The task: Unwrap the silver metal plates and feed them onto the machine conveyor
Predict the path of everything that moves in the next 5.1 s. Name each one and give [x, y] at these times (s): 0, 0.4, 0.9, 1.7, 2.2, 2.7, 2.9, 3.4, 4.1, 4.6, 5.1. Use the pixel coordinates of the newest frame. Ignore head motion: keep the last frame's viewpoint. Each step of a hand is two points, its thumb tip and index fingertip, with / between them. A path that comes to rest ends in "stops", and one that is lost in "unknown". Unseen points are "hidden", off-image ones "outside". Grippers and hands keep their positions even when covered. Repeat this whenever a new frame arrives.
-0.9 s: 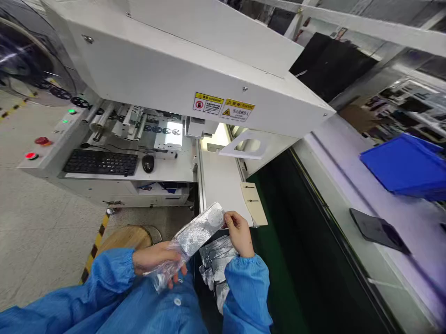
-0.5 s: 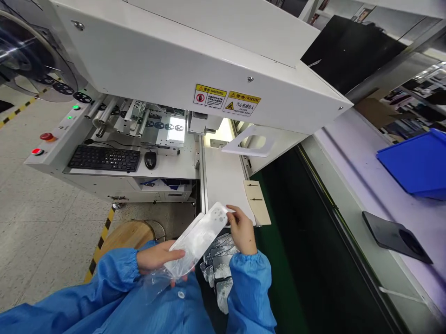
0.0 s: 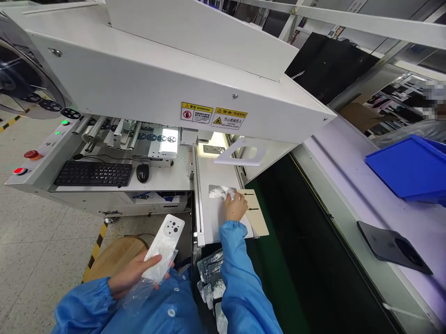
silver metal plate: [222, 193] [222, 185] stops
silver metal plate: [164, 248] [162, 246] [218, 220] [226, 213] [221, 202] stops
clear plastic bag: [144, 284] [144, 281] [164, 274] [152, 277] [198, 315] hidden hidden hidden hidden hidden hidden
silver metal plate: hidden hidden hidden hidden hidden hidden hidden outside [201, 321] [184, 301] [229, 215]
clear plastic bag: hidden hidden hidden hidden outside outside outside outside [194, 313] [183, 301] [171, 280]
left hand: [164, 252]/[171, 249] [163, 250]/[169, 245] [179, 263]/[184, 266] [171, 260]/[176, 254] [214, 315]/[215, 298] [216, 282]/[218, 279] [213, 299]/[215, 296] [205, 311]/[206, 307] [221, 305]/[223, 306] [187, 311]/[195, 311] [183, 270]/[185, 268]
right hand: [229, 194]/[233, 190] [215, 188]/[216, 185] [232, 218]/[229, 220] [220, 219]/[226, 212] [215, 329]/[214, 310] unknown

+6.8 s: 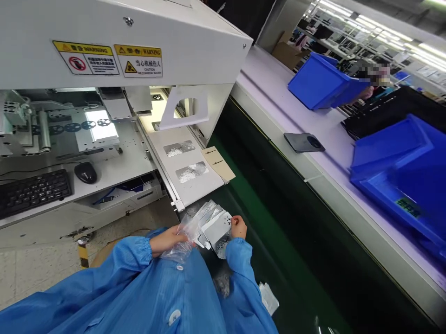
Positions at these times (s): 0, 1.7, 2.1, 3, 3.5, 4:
silver metal plate: hidden outside [230, 259] [176, 242] [196, 187] [199, 181]
clear plastic bag: hidden outside [230, 262] [173, 248] [160, 246] [153, 244]
left hand: [192, 239]/[192, 236] [217, 281]/[214, 272] [239, 251]/[238, 247] [178, 249]/[186, 253] [167, 235]/[174, 235] [160, 230]/[167, 231]
right hand: [232, 217]/[232, 219] outside [227, 272]/[224, 266] [187, 219]/[194, 219] [205, 184]/[211, 180] [201, 185]/[209, 178]

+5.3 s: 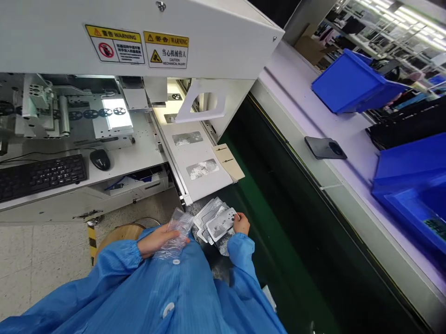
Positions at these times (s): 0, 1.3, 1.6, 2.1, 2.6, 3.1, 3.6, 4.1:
silver metal plate: hidden [258, 317] [261, 312] [210, 304] [189, 252] [181, 216] [210, 177] [209, 176]
clear plastic bag: hidden [259, 318] [262, 313] [210, 315] [186, 259] [177, 221] [166, 216] [169, 218]
left hand: [184, 231]/[186, 228] [256, 318]/[251, 311] [260, 322]/[257, 315] [226, 293]/[229, 288] [193, 262]/[197, 262] [180, 223]/[183, 220] [174, 207]/[177, 207] [177, 209]/[180, 209]

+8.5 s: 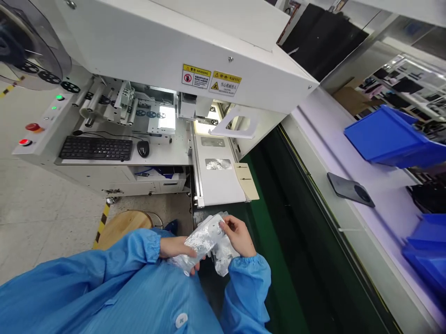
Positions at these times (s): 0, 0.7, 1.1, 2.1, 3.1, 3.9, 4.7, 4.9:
silver metal plate: [202, 239] [224, 187] [222, 185] [220, 171] stops
silver metal plate: hidden [175, 202] [175, 195] [232, 238] hidden hidden hidden hidden
clear plastic bag: [197, 245] [171, 210] [170, 202] [185, 217] outside hidden hidden hidden
silver metal plate: hidden hidden hidden hidden outside [224, 306] [216, 277] [214, 261]
clear plastic bag: hidden hidden hidden hidden outside [220, 305] [211, 279] [209, 264]
left hand: [198, 259]/[203, 259] [178, 208]/[182, 212] [178, 200]/[182, 205] [192, 218]/[191, 223] outside [229, 294]/[235, 299] [230, 273]/[232, 279] [217, 271]/[220, 277]
right hand: [220, 221]/[221, 224] [225, 185]/[231, 182] [213, 187]/[219, 184] [255, 229]/[252, 233] outside outside [265, 286]/[261, 282] [233, 248]/[233, 248]

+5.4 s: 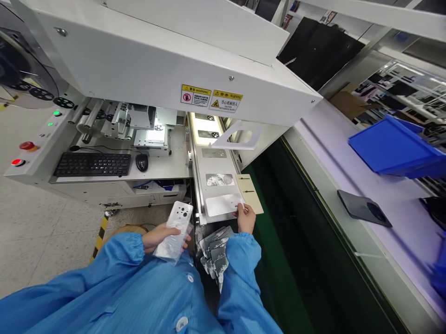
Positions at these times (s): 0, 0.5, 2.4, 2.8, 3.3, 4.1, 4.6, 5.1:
silver metal plate: [224, 204] [227, 201] hidden [215, 179] stops
silver metal plate: [175, 229] [177, 216] hidden hidden hidden hidden hidden hidden
clear plastic bag: [171, 240] [174, 225] outside hidden hidden hidden hidden hidden
left hand: [185, 233]/[190, 231] [186, 216]/[190, 217] outside outside outside outside outside [257, 333]/outside
right hand: [238, 202]/[236, 205] [220, 205]/[227, 200] outside outside outside outside outside outside

